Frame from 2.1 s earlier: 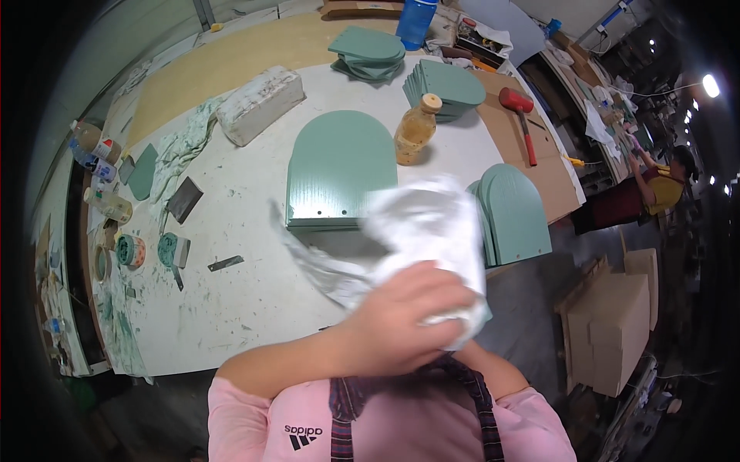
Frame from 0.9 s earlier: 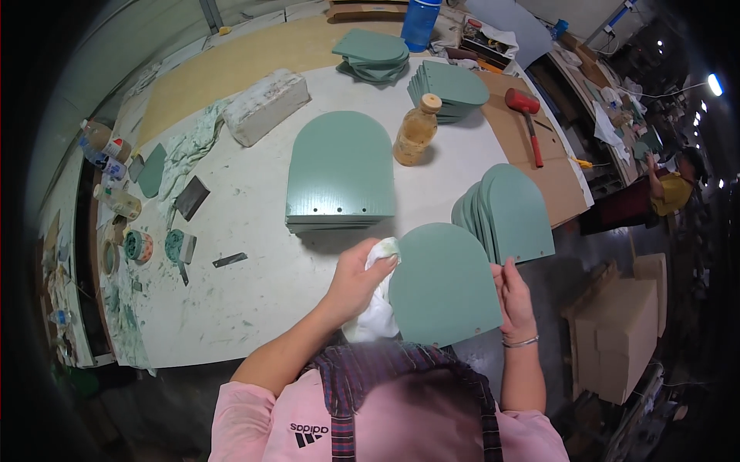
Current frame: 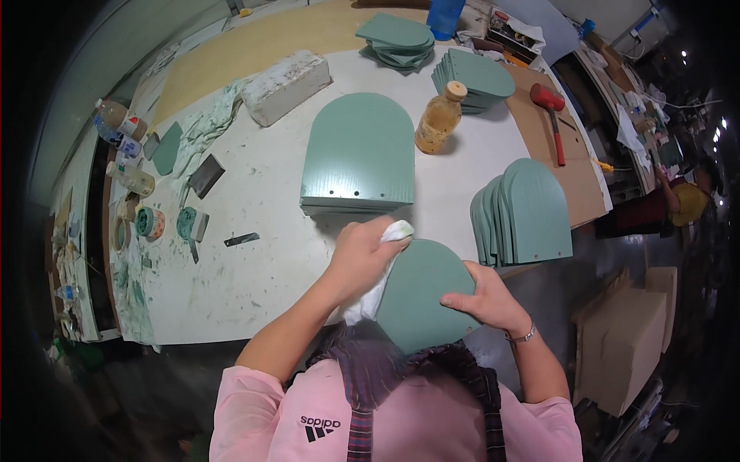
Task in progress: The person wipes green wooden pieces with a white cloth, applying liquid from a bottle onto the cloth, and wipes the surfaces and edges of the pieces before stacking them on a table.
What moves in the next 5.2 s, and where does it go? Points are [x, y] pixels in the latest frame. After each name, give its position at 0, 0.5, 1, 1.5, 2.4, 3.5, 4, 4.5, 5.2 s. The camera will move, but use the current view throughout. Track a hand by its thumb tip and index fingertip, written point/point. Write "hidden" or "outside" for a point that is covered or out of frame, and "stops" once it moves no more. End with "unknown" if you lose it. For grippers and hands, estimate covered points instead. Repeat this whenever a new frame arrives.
white wiping cloth: [372, 283] [371, 238] [375, 297] [374, 274] [321, 269] [284, 155] [317, 134] [324, 131] [325, 127]
green arched wooden piece with two holes: [424, 297] [430, 290] [468, 261] [432, 288] [394, 164] [369, 160] stops
plastic bottle of amber liquid: [439, 119] [439, 119] [439, 119] [439, 119] [439, 119] [438, 103] [386, 92] [390, 86] [393, 92]
left hand: [403, 239]/[396, 238] [395, 262]/[408, 246] [385, 268]/[386, 263] [402, 224]/[394, 232] [273, 240]/[289, 232] [255, 121]/[277, 119] [304, 94]/[325, 99] [329, 103]/[336, 100] [323, 102]/[335, 101]
right hand: [442, 300]/[443, 282] [449, 292]/[452, 268] [493, 270]/[497, 253] [456, 295]/[456, 278] [436, 153]/[426, 155] [423, 116]/[452, 95] [391, 99]/[372, 81] [387, 93]/[372, 77] [392, 97]/[385, 76]

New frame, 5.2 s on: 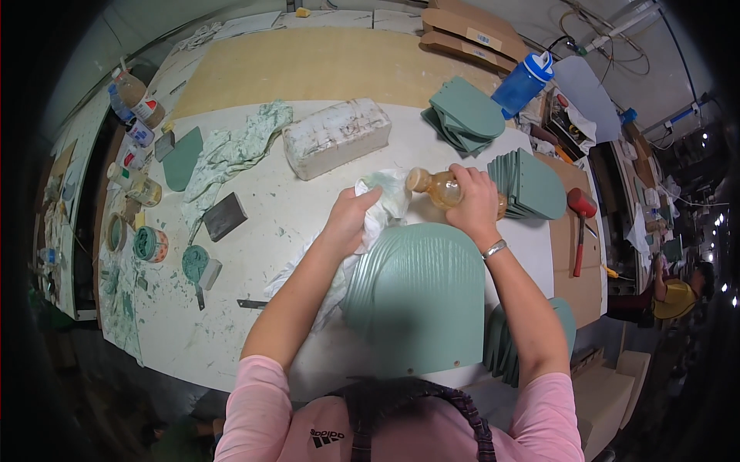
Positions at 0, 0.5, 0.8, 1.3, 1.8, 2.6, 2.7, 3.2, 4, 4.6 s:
white wiping cloth: [376, 217] [348, 239] [381, 267] [386, 259] [392, 249] [367, 243] [367, 244] [321, 277] [413, 373] [430, 392]
green arched wooden piece with two holes: [430, 300] [430, 300] [430, 300] [430, 300] [430, 300] [430, 300] [430, 300] [455, 341] [409, 409] [401, 416]
plastic bottle of amber liquid: [456, 193] [472, 199] stops
left hand: [381, 188]/[393, 187] [343, 239]/[352, 222] [362, 312]/[386, 300] [372, 302]/[389, 293] [383, 280]/[400, 269] [371, 242]/[379, 222] [375, 247]/[382, 226] [307, 271]/[323, 261] [395, 384]/[411, 367] [426, 386]/[431, 363]
right hand: [452, 198]/[453, 174] [469, 217]/[497, 198] [466, 274]/[490, 227] [440, 285]/[460, 237] unknown

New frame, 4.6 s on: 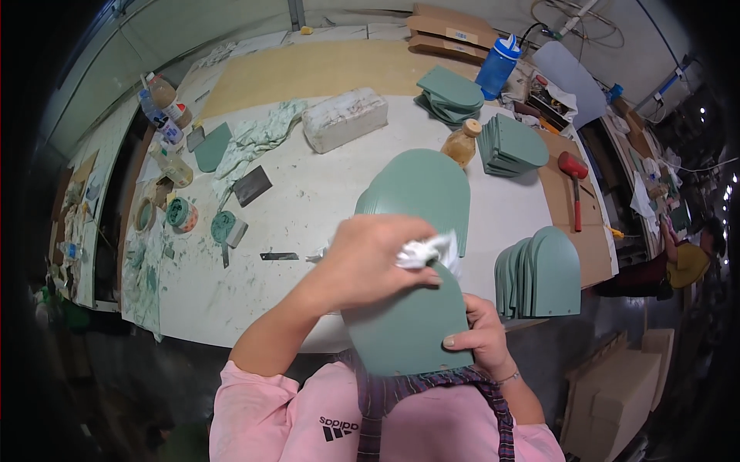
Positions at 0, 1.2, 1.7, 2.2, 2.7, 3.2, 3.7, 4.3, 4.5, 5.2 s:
white wiping cloth: [425, 252] [424, 274] [397, 267] [361, 280] stops
green arched wooden piece with two holes: [408, 316] [409, 335] [402, 331] [413, 320] [411, 311] [404, 304] [389, 304] [384, 310] [386, 310] [399, 318]
left hand: [424, 257]/[424, 230] [424, 283]/[427, 275] [396, 272]/[400, 263] [378, 279]/[380, 273] [386, 261]/[396, 248] [377, 248]/[386, 247] [361, 250]/[368, 250] [363, 256]/[369, 259] [367, 259]/[372, 260] [399, 275]/[397, 269]
right hand: [450, 343]/[433, 304] [441, 358]/[426, 327] [439, 358]/[423, 330] [452, 349]/[437, 315] [450, 330]/[432, 298] [446, 310]/[449, 302] [436, 308]/[435, 302] [434, 295]/[429, 306] [435, 293]/[424, 303] [444, 306]/[422, 296]

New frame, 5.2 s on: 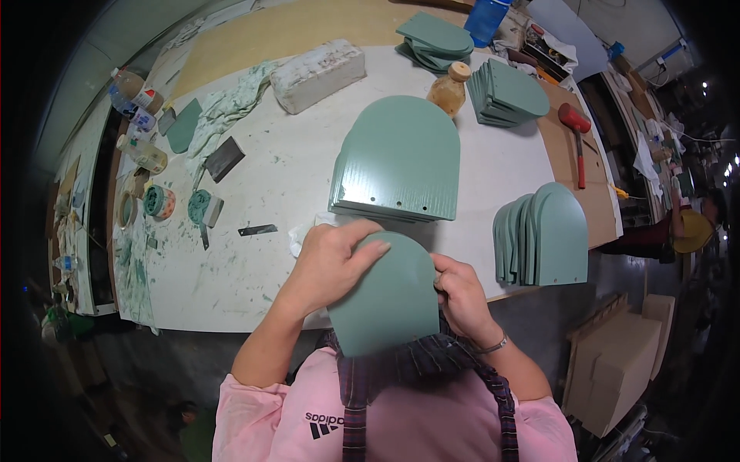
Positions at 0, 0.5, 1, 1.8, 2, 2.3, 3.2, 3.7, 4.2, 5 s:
green arched wooden piece with two holes: [384, 293] [384, 292] [383, 298] [439, 274] [434, 305] [431, 313] [424, 315] [426, 310] [395, 280] [439, 313]
left hand: [381, 244]/[379, 237] [382, 242]/[382, 236] [380, 249]/[381, 243] [393, 265]/[392, 250] [410, 265]/[418, 253] [404, 279]/[418, 271] [418, 269]/[412, 279] [379, 234]/[394, 226] [363, 235]/[375, 220] [461, 273]/[459, 266]
right hand: [436, 276]/[411, 265] [434, 271]/[409, 259] [433, 281]/[409, 265] [495, 246]/[487, 228] [482, 266]/[474, 252] [473, 276]/[465, 264] [461, 285]/[457, 271] [467, 280]/[462, 265] [490, 262]/[472, 261] [507, 258]/[498, 251]

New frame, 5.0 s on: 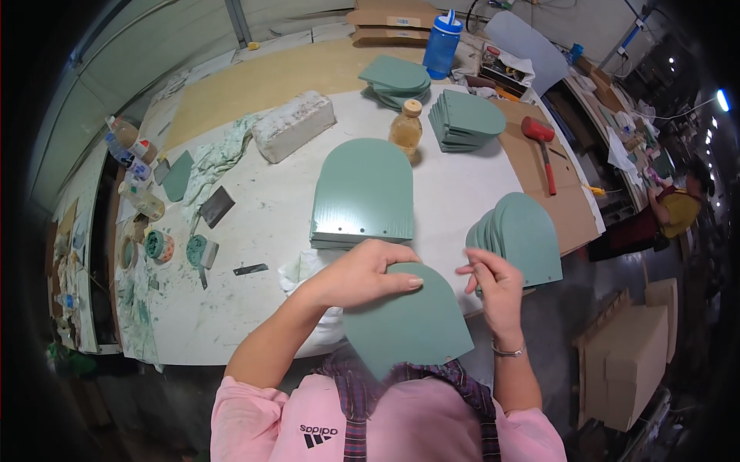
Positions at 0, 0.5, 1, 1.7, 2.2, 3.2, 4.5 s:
green arched wooden piece with two holes: [407, 320] [434, 305] [414, 292] [410, 294] [417, 298] [432, 304] [419, 298]
left hand: [420, 281]/[421, 278] [407, 303]/[409, 279] [387, 288]/[393, 278] [383, 289]/[391, 281] [389, 292]/[397, 282] [406, 295]/[411, 287] [349, 300]/[346, 297]
right hand: [467, 265]/[460, 261] [467, 293]/[454, 282] [456, 282]/[440, 279] [452, 292]/[445, 301] [452, 301]/[448, 309] [464, 302]/[452, 298] [447, 285]/[448, 292]

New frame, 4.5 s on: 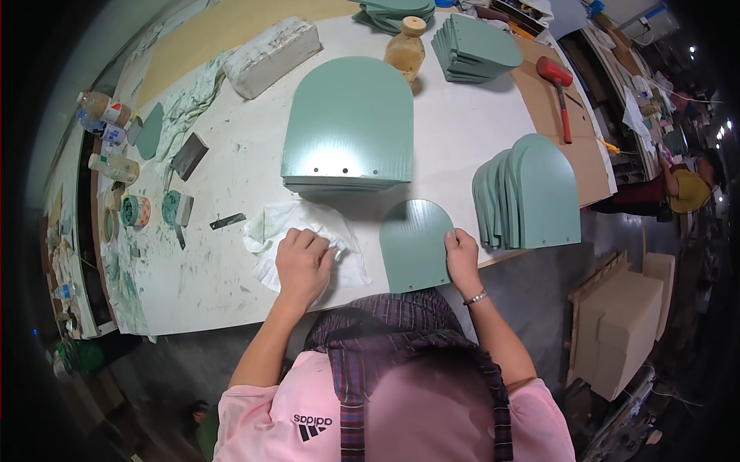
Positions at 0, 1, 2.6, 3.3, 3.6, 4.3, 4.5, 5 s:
white wiping cloth: [303, 240] [314, 245] [335, 245] [333, 246] [327, 242] [310, 232] [323, 234] [329, 234]
plastic bottle of amber liquid: [405, 54] [399, 51] [430, 245] [455, 204] [444, 116] [434, 114] stops
left hand: [335, 251]/[331, 248] [369, 260]/[375, 246] [387, 226]/[401, 216] [367, 220]/[378, 214] [373, 236]/[390, 216] [365, 238]/[374, 219] [372, 237]/[381, 219] [367, 245]/[379, 229]
right hand: [448, 232]/[449, 240] [385, 78]/[427, 52] [437, 265]/[445, 229] [434, 220]/[459, 186] [420, 117]/[466, 101] [390, 251]/[408, 219] [391, 255]/[413, 223] [401, 267]/[430, 244]

